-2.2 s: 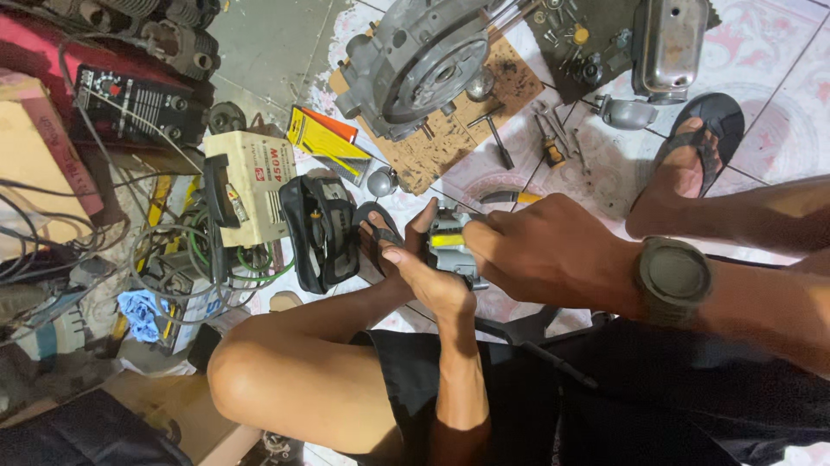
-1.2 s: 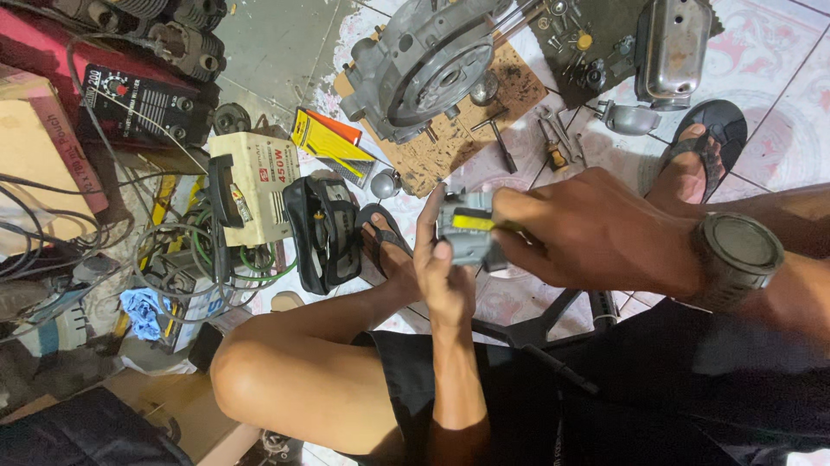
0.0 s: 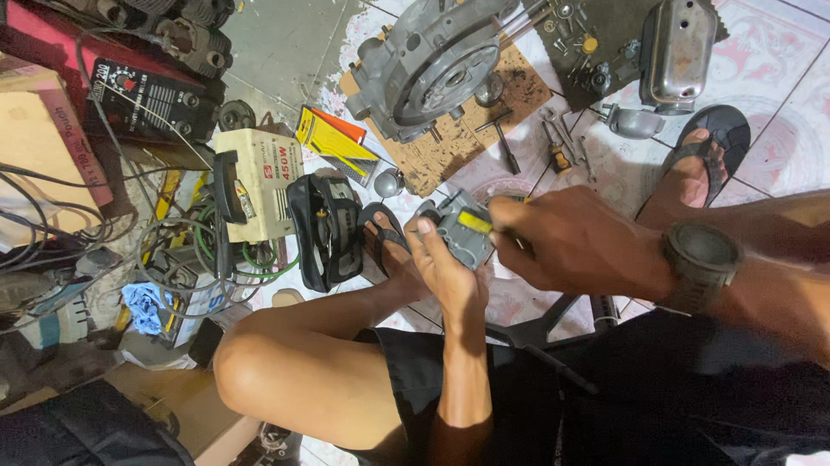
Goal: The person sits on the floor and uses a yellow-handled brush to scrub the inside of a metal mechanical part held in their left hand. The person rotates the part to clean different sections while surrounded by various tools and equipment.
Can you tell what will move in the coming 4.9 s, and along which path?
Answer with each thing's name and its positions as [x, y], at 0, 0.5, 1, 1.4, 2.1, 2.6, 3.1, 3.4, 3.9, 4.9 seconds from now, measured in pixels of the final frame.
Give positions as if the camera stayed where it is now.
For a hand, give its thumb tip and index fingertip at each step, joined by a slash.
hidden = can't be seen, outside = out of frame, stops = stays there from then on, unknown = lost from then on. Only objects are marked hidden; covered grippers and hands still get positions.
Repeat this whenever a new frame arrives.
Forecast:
grey metal carburetor body: [460, 232] [457, 230] [449, 231] [450, 230] [449, 231] [445, 233] [446, 231] [444, 233] [442, 233] [435, 237]
yellow-handled brush: [479, 224] [478, 226] [470, 239] [470, 236] [468, 237] [475, 234] [466, 248] [473, 232] [474, 239] [474, 249]
left hand: [426, 211]/[443, 202] [417, 219]/[425, 212] [418, 226]/[423, 217] [417, 230]/[429, 224] [417, 231]/[425, 219] [406, 218]/[411, 205] [414, 216]/[410, 197] [408, 227]/[399, 205] [411, 225]/[405, 205] [411, 232]/[418, 225]
right hand: [496, 236]/[525, 247] [499, 245]/[509, 246] [495, 249]/[505, 250] [497, 257]/[474, 234] [495, 256]/[494, 244] [500, 250]/[504, 246] [499, 263]/[500, 256] [504, 253]/[503, 244] [503, 256]/[493, 252] [499, 266]/[516, 267]

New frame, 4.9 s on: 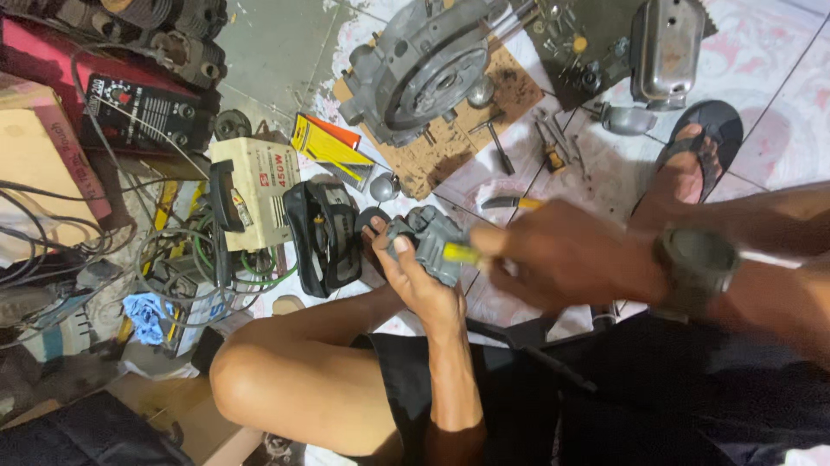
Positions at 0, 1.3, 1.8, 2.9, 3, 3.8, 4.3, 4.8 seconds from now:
yellow-handled brush: [463, 254] [463, 246] [458, 234] [454, 229] [458, 236] [451, 232] [448, 231] [455, 241]
left hand: [402, 239]/[409, 231] [388, 242]/[379, 223] [385, 244]/[384, 225] [382, 236]/[384, 221] [381, 237]/[382, 222] [390, 230]/[397, 214] stops
right hand: [488, 270]/[505, 270] [493, 260]/[502, 257] [481, 248]/[493, 251] [479, 254]/[492, 249] [479, 256]/[498, 253] [475, 247]/[488, 249] [469, 251]/[480, 250] [478, 255]/[491, 261]

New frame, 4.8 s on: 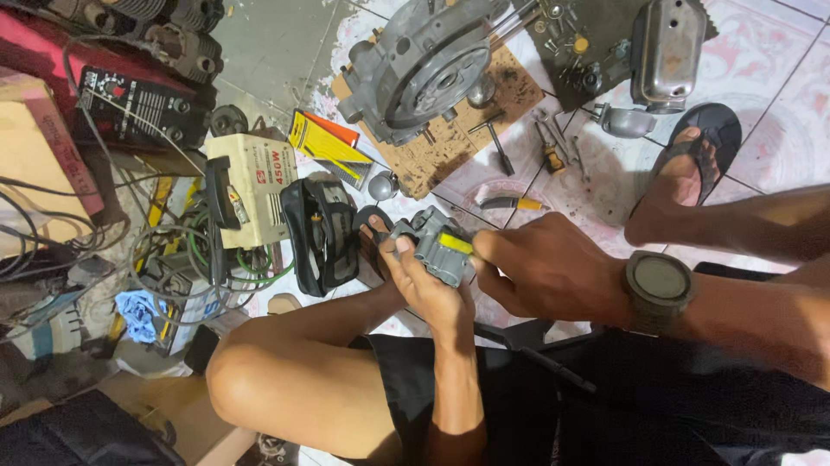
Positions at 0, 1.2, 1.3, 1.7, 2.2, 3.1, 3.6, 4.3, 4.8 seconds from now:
left hand: [393, 229]/[403, 217] [412, 232]/[425, 224] [417, 232]/[430, 222] [404, 240]/[413, 228] [401, 239]/[408, 227] [394, 231]/[404, 218] [398, 228]/[404, 216] [396, 234]/[402, 224] [410, 241]/[414, 235]
right hand: [481, 257]/[494, 264] [483, 259]/[492, 262] [476, 250]/[485, 246] [472, 250]/[487, 250] [474, 255]/[491, 257] [477, 254]/[493, 255] [485, 256]/[499, 267] [484, 256]/[493, 264] [482, 246]/[497, 251]

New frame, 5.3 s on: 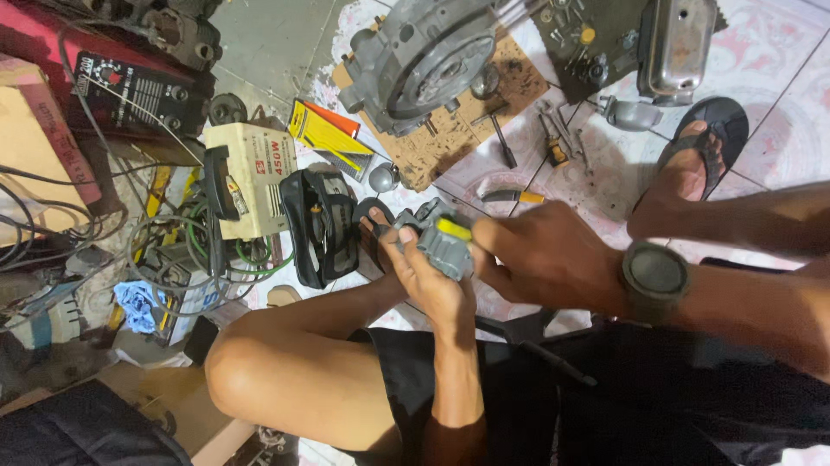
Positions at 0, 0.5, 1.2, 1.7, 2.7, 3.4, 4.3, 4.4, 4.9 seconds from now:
grey metal carburetor body: [437, 238] [442, 240] [440, 239] [442, 237] [453, 224] [454, 235] stops
yellow-handled brush: [456, 229] [500, 151] [482, 221] [467, 245] [481, 214] [475, 241] [479, 229] [480, 224] [480, 218]
left hand: [392, 222]/[399, 210] [463, 257]/[399, 229] [400, 243]/[407, 214] [405, 239]/[422, 205] [420, 233]/[433, 203] [410, 224]/[435, 195] [412, 221]/[439, 212] [412, 221]/[435, 208] [414, 219]/[436, 218]
right hand: [480, 244]/[490, 246] [503, 170]/[522, 158] [490, 226]/[502, 219] [481, 241]/[501, 246] [495, 208]/[498, 204] [490, 232]/[508, 241] [494, 223]/[495, 215] [497, 214]/[502, 212] [503, 208]/[508, 211]

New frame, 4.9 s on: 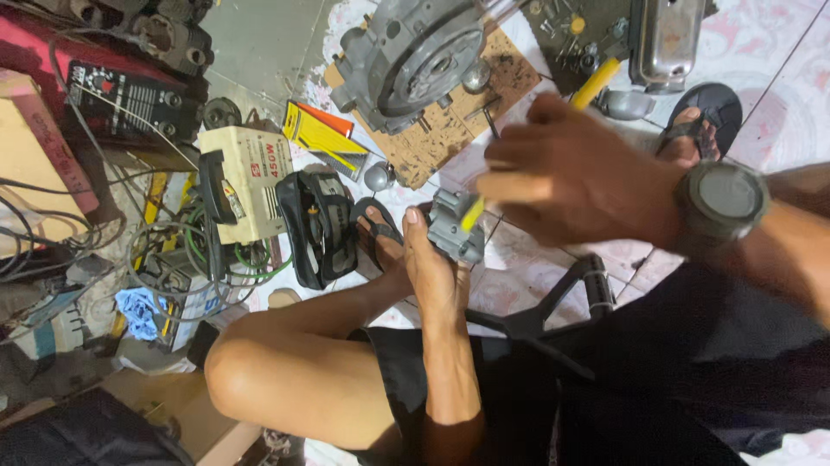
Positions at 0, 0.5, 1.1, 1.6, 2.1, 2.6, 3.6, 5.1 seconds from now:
yellow-handled brush: [475, 211] [461, 229] [475, 240] [469, 228] [472, 236] [472, 234] [463, 214] [453, 204]
left hand: [411, 213]/[433, 212] [411, 210]/[439, 205] [422, 211]/[439, 217] [426, 211]/[447, 221] [419, 210]/[438, 209] [424, 213]/[439, 216] stops
right hand: [497, 200]/[502, 202] [485, 196]/[498, 217] [480, 224]/[496, 233] [502, 199]/[499, 222] [493, 217]/[509, 224] [491, 213]/[507, 224] [482, 224]/[506, 224] [474, 225]/[486, 226]

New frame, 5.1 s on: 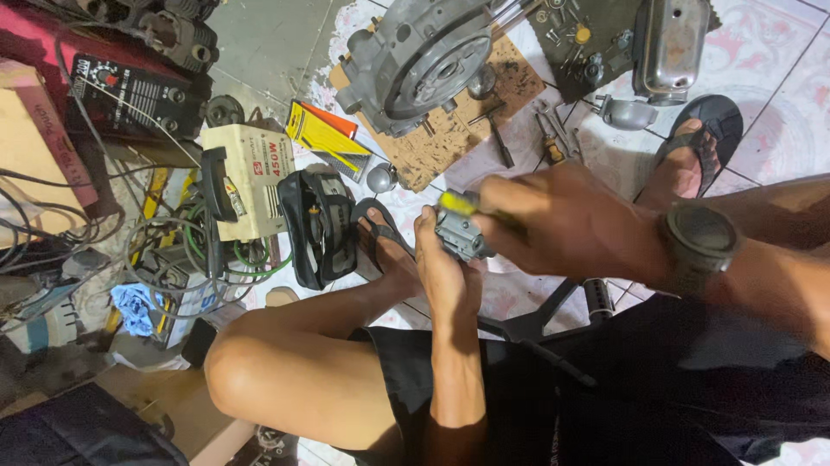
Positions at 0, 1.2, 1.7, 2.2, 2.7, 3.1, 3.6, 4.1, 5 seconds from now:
grey metal carburetor body: [459, 232] [438, 218] [433, 222] [429, 225] [428, 226] [435, 226] [440, 227] stops
yellow-handled brush: [464, 206] [496, 191] [482, 211] [476, 237] [479, 223] [467, 245] [474, 231] [479, 208] [482, 210]
left hand: [424, 208]/[445, 220] [413, 225]/[387, 201] [401, 230]/[372, 209] [398, 232]/[384, 206] [385, 240]/[402, 204] [395, 236]/[370, 212] [399, 234]/[366, 215] [396, 231]/[387, 207] [398, 235]/[372, 211]
right hand: [484, 228]/[497, 229] [490, 202]/[502, 189] [490, 220]/[504, 219] [491, 233]/[511, 228] [507, 223]/[508, 216] [488, 224]/[492, 232] [505, 215]/[503, 218] [529, 187]/[517, 202] [524, 199]/[523, 202]

